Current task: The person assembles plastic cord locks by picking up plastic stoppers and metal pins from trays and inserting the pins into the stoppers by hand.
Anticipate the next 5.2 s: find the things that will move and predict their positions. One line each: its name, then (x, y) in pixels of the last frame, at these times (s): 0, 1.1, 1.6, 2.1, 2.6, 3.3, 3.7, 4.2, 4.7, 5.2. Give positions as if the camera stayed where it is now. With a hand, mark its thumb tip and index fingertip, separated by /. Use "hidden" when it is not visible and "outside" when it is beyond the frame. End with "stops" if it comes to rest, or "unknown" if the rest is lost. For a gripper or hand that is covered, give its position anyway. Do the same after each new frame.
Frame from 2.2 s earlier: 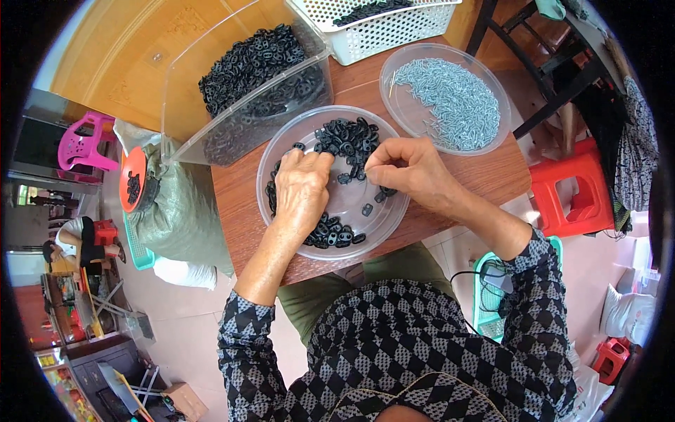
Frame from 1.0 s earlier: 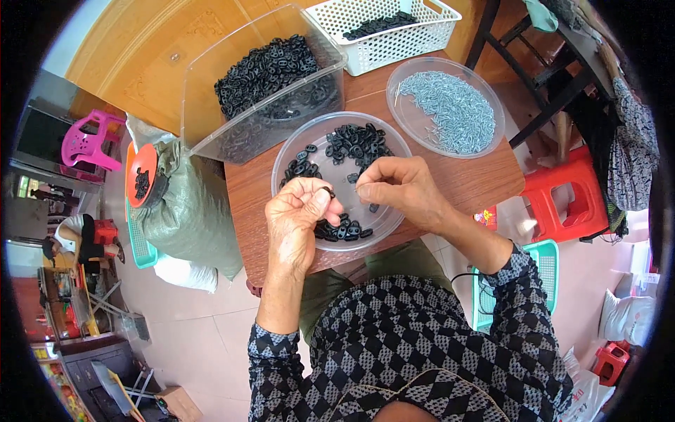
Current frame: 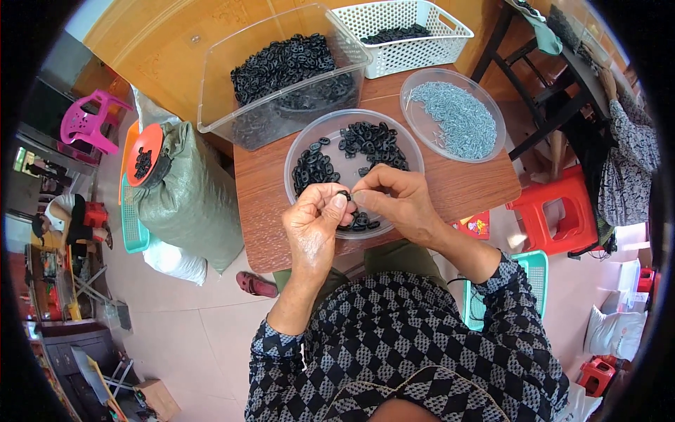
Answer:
black plastic cord lock plunger: (344, 195) (343, 199) (340, 201) (338, 202) (338, 204) (341, 206) (330, 204) (326, 205) (329, 208) (329, 194)
small metal pin: (351, 194) (350, 197) (347, 200) (345, 202) hidden hidden hidden (333, 204) (336, 210) (336, 192)
left hand: (340, 196)/(344, 191) (342, 200)/(345, 197) (337, 201)/(343, 199) (336, 203)/(340, 203) (337, 207)/(342, 207) (336, 208)/(340, 204) (328, 208)/(330, 197) (323, 207)/(326, 202) (325, 211)/(331, 206) (327, 196)/(329, 191)
right hand: (360, 199)/(359, 197) (357, 204)/(356, 201) (355, 204)/(351, 203) (352, 207)/(348, 205) (350, 210)/(352, 212) (355, 205)/(356, 208) (390, 186)/(386, 182) (393, 179)/(389, 175) (380, 170)/(371, 166) (369, 184)/(370, 176)

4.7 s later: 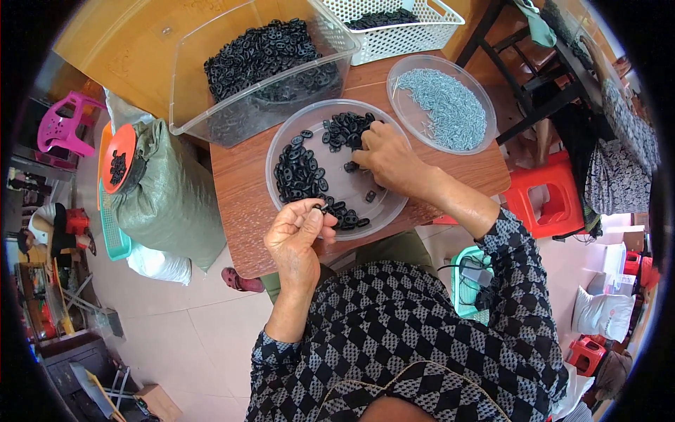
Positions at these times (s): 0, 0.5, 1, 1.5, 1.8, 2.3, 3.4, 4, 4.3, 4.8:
black plastic cord lock plunger: (317, 207) (317, 192) (321, 181) (315, 180) (314, 185) (326, 191) stops
small metal pin: (325, 208) (324, 190) (328, 182) (323, 180) hidden hidden hidden hidden hidden hidden
black oval cord lock shell: hidden (346, 170) (340, 181) (330, 188) (337, 173) (334, 178) (331, 185) stops
left hand: (314, 210)/(319, 204) (315, 194)/(317, 189) (319, 183)/(322, 176) (313, 184)/(314, 180) (312, 187)/(311, 177) (326, 196)/(321, 182) (330, 196)/(323, 177) (331, 199)/(328, 176) (331, 198)/(327, 175) (322, 196)/(320, 177)
right hand: (368, 162)/(359, 159) (359, 179)/(360, 171) (348, 193)/(353, 177) (339, 198)/(337, 186) (346, 176)/(341, 166) (344, 177)/(336, 173) (339, 186)/(332, 180) (343, 190)/(337, 185) (343, 190)/(337, 184) (341, 201)/(334, 177)

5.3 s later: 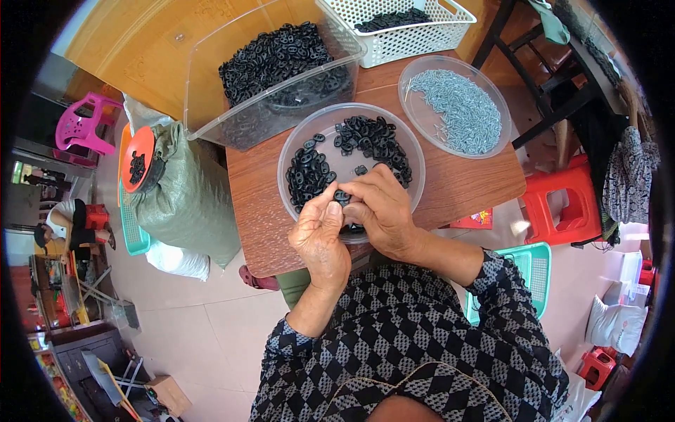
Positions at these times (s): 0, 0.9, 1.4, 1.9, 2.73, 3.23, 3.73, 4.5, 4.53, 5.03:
black plastic cord lock plunger: (340, 200) (338, 200) (337, 196) (336, 203) (333, 208) (327, 211) (328, 215) hidden hidden hidden
black oval cord lock shell: (342, 196) (340, 197) (338, 192) (338, 200) (334, 205) (328, 208) (329, 213) hidden hidden hidden
left hand: (334, 204)/(332, 187) (334, 207)/(330, 192) (332, 202)/(330, 188) (329, 210)/(324, 190) (326, 218)/(319, 196) (319, 226)/(315, 197) (323, 224)/(320, 204) (185, 300)/(230, 202) (163, 320)/(202, 229) (145, 415)/(175, 360)
right hand: (352, 208)/(347, 188) (345, 209)/(344, 188) (345, 205)/(343, 183) (340, 216)/(342, 189) (331, 222)/(334, 194) (324, 223)/(330, 198) (324, 225)/(333, 205) (377, 55)/(379, 61) (383, 38)/(386, 38) (400, 73)/(400, 64)

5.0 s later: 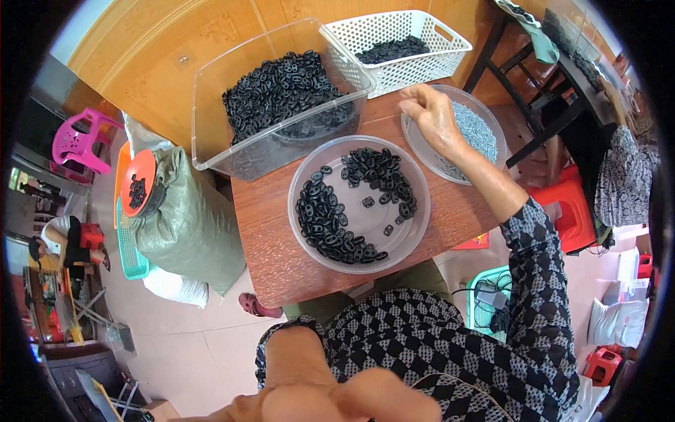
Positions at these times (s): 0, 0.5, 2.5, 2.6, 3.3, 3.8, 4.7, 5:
left hand: outside/(266, 397) (218, 365)/(319, 384) (354, 220)/(356, 221) (354, 221)/(356, 222) (349, 224)/(354, 225) (349, 224)/(354, 225) (345, 220)/(346, 213) (347, 222)/(349, 218)
right hand: (406, 106)/(406, 96) (407, 143)/(405, 138) (399, 199)/(399, 196) (399, 201)/(398, 198) (391, 209)/(390, 207) (393, 206)/(391, 201) (365, 224)/(362, 216) (367, 226)/(361, 221)

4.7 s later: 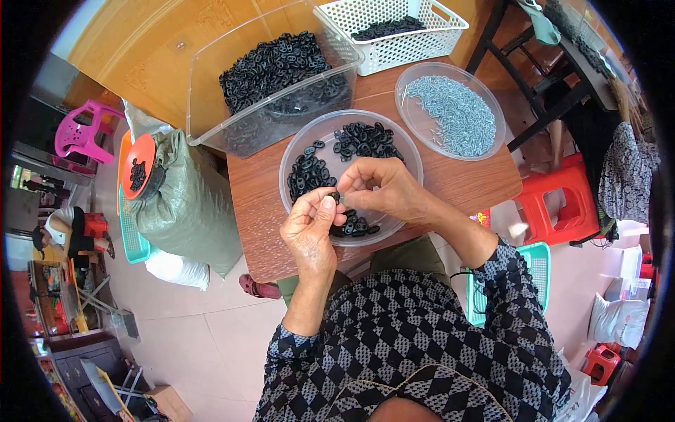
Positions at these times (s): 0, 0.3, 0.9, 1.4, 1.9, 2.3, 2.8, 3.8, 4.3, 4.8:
left hand: (328, 198)/(329, 192) (330, 200)/(333, 196) (331, 202)/(334, 198) (333, 203)/(336, 200) (334, 203)/(338, 200) (338, 206)/(341, 204) (334, 205)/(336, 201) (332, 205)/(333, 196) stops
right hand: (348, 202)/(345, 194) (350, 205)/(344, 199) (349, 206)/(347, 196) (348, 206)/(348, 196) (350, 206)/(350, 196) (349, 208)/(347, 199) (347, 204)/(346, 200) (345, 204)/(351, 203) (343, 207)/(351, 209) (349, 201)/(350, 198)

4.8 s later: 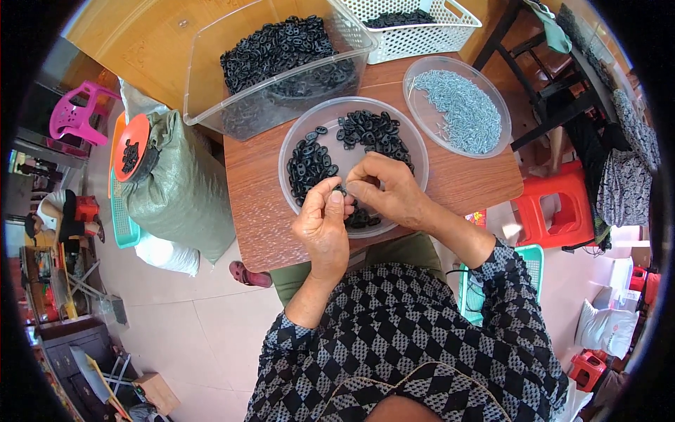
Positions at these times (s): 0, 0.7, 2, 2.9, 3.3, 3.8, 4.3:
black plastic cord lock plunger: (340, 190) (330, 185) (328, 180) (317, 169) (321, 171) (318, 175) (323, 177)
small metal pin: hidden (336, 184) (334, 178) (323, 167) (327, 168) hidden hidden
black oval cord lock shell: hidden hidden (357, 169) (329, 176) (335, 177) (334, 188) (343, 171)
left hand: (337, 193)/(338, 180) (328, 188)/(329, 181) (325, 181)/(327, 175) (315, 174)/(313, 168) (317, 175)/(316, 170) (318, 179)/(316, 176) (320, 181)/(318, 171)
right hand: (352, 188)/(354, 185) (393, 156)/(388, 146) (364, 169)/(356, 163) (335, 187)/(332, 169) (338, 188)/(339, 178) (336, 196)/(338, 185) (353, 172)/(350, 164)

